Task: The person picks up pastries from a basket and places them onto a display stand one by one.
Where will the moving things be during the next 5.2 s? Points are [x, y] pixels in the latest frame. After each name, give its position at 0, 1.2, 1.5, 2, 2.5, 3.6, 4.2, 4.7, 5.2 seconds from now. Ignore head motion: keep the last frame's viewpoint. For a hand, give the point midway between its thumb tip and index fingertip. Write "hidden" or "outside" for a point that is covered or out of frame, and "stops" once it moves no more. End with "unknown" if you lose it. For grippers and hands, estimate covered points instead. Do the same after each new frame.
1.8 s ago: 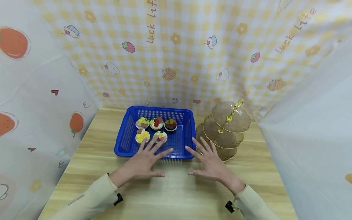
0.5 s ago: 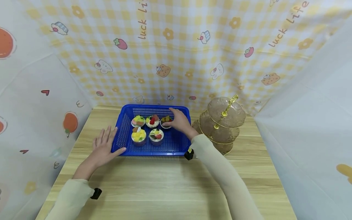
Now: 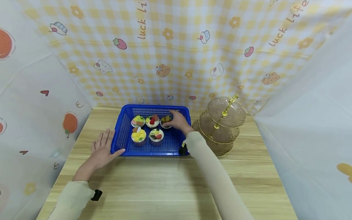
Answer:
chocolate cupcake with fruit: [166, 122] [166, 121] [166, 121] [164, 116] [165, 114] [208, 124] [233, 114] [231, 115] [230, 115]
right hand: [164, 118] [166, 123] [165, 124] [162, 118] [162, 115] [207, 126] [233, 116] stops

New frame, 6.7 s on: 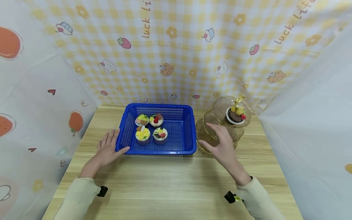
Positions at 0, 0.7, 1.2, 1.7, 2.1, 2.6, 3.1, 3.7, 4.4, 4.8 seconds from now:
cream cupcake with red berries: [156, 120] [156, 120] [156, 120] [156, 120] [156, 119] [156, 120] [156, 120] [156, 121] [156, 117] [159, 112]
right hand: [201, 134] [170, 117] [161, 110] [154, 113] [154, 118] [155, 123] [155, 122] [155, 124] [155, 121] [156, 116]

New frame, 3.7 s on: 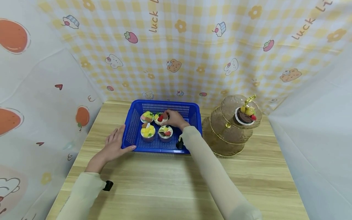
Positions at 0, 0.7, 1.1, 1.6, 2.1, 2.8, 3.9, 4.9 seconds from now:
cream cupcake with red berries: [161, 119] [162, 115] [164, 110] [174, 109] [187, 114] [208, 126] [225, 129] [228, 128]
right hand: [160, 122] [160, 119] [162, 114] [170, 112] [184, 118] [207, 128] [224, 134] [227, 133]

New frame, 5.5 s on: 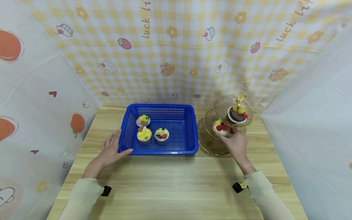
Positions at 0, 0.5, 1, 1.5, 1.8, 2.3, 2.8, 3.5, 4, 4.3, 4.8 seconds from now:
cupcake with yellow, green and pink toppings: [144, 121] [144, 121] [144, 121] [144, 121] [144, 121] [144, 121] [143, 121] [144, 121] [143, 120] [144, 113] [158, 113]
right hand: [221, 133] [227, 138] [202, 145] [167, 122] [156, 115] [147, 117] [142, 119] [143, 121] [141, 120] [143, 114] [157, 115]

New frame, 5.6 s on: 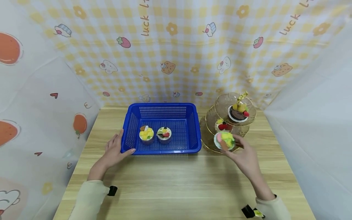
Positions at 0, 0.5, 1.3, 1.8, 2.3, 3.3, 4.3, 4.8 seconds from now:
cupcake with yellow, green and pink toppings: [224, 141] [248, 133] [243, 128] stops
right hand: [227, 144] [250, 136] [242, 127] [240, 127] [240, 128] [211, 142] [149, 128] [145, 133]

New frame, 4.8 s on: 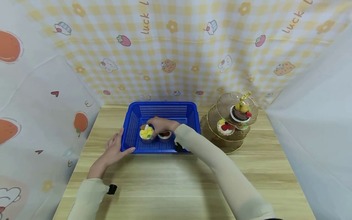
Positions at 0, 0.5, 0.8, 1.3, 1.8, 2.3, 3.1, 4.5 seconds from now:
yellow mango dessert cup: [146, 133] [146, 133] [146, 133] [147, 125] [153, 113] [184, 124] [215, 148] [216, 140]
right hand: [145, 132] [145, 133] [145, 134] [146, 124] [154, 114] [185, 126] [218, 152] [216, 143]

